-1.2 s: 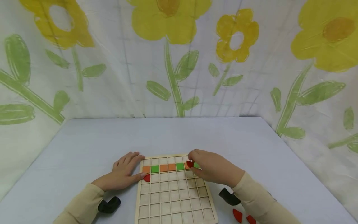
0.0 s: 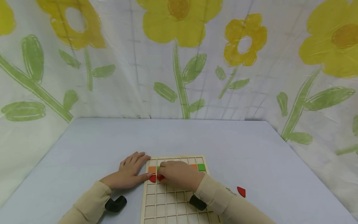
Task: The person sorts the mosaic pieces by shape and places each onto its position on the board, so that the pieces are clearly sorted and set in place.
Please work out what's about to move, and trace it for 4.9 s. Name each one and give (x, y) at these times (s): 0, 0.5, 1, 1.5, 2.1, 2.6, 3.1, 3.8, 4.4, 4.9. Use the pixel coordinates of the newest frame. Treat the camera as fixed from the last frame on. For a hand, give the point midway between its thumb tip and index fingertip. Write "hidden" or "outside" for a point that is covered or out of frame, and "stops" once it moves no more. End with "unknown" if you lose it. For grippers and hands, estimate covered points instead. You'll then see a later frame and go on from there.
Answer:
red quarter-circle mosaic piece: (242, 192) (242, 192) hidden hidden (242, 190) (241, 190) (218, 183) (175, 178) (170, 179) (170, 178)
right hand: (157, 180) (158, 180) (187, 176) (225, 191) (239, 196) (238, 193) (217, 188) (176, 183) (169, 184) (169, 183)

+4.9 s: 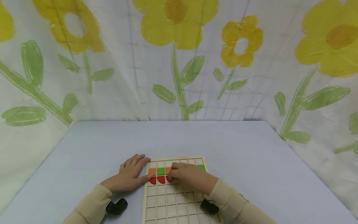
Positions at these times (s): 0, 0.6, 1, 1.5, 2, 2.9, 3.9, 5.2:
red quarter-circle mosaic piece: (242, 218) (242, 218) (242, 218) (243, 218) (241, 213) (185, 175) (178, 177) (178, 177)
right hand: (168, 183) (179, 177) (217, 186) (235, 221) (235, 217) (181, 180) (177, 181) (211, 186)

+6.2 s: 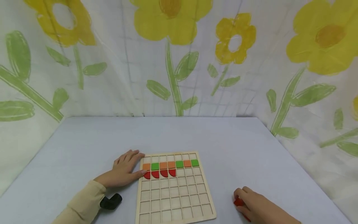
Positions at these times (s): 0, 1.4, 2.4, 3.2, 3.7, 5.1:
red quarter-circle mosaic piece: (239, 202) (206, 180) (180, 171) stops
red quarter-circle mosaic piece: (248, 218) (248, 218) (248, 218) (248, 218) (248, 218) (233, 208)
right hand: (234, 208) (202, 184) (176, 175) (178, 174) (191, 170) (229, 212)

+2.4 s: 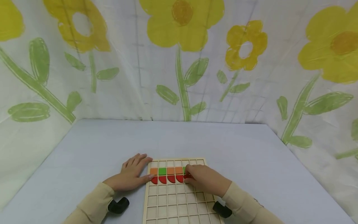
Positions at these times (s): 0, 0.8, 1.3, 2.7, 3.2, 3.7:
red quarter-circle mosaic piece: outside outside outside (243, 218) (222, 191) (198, 178)
right hand: (183, 181) (186, 180) (199, 176) (239, 222) (218, 196) (196, 181)

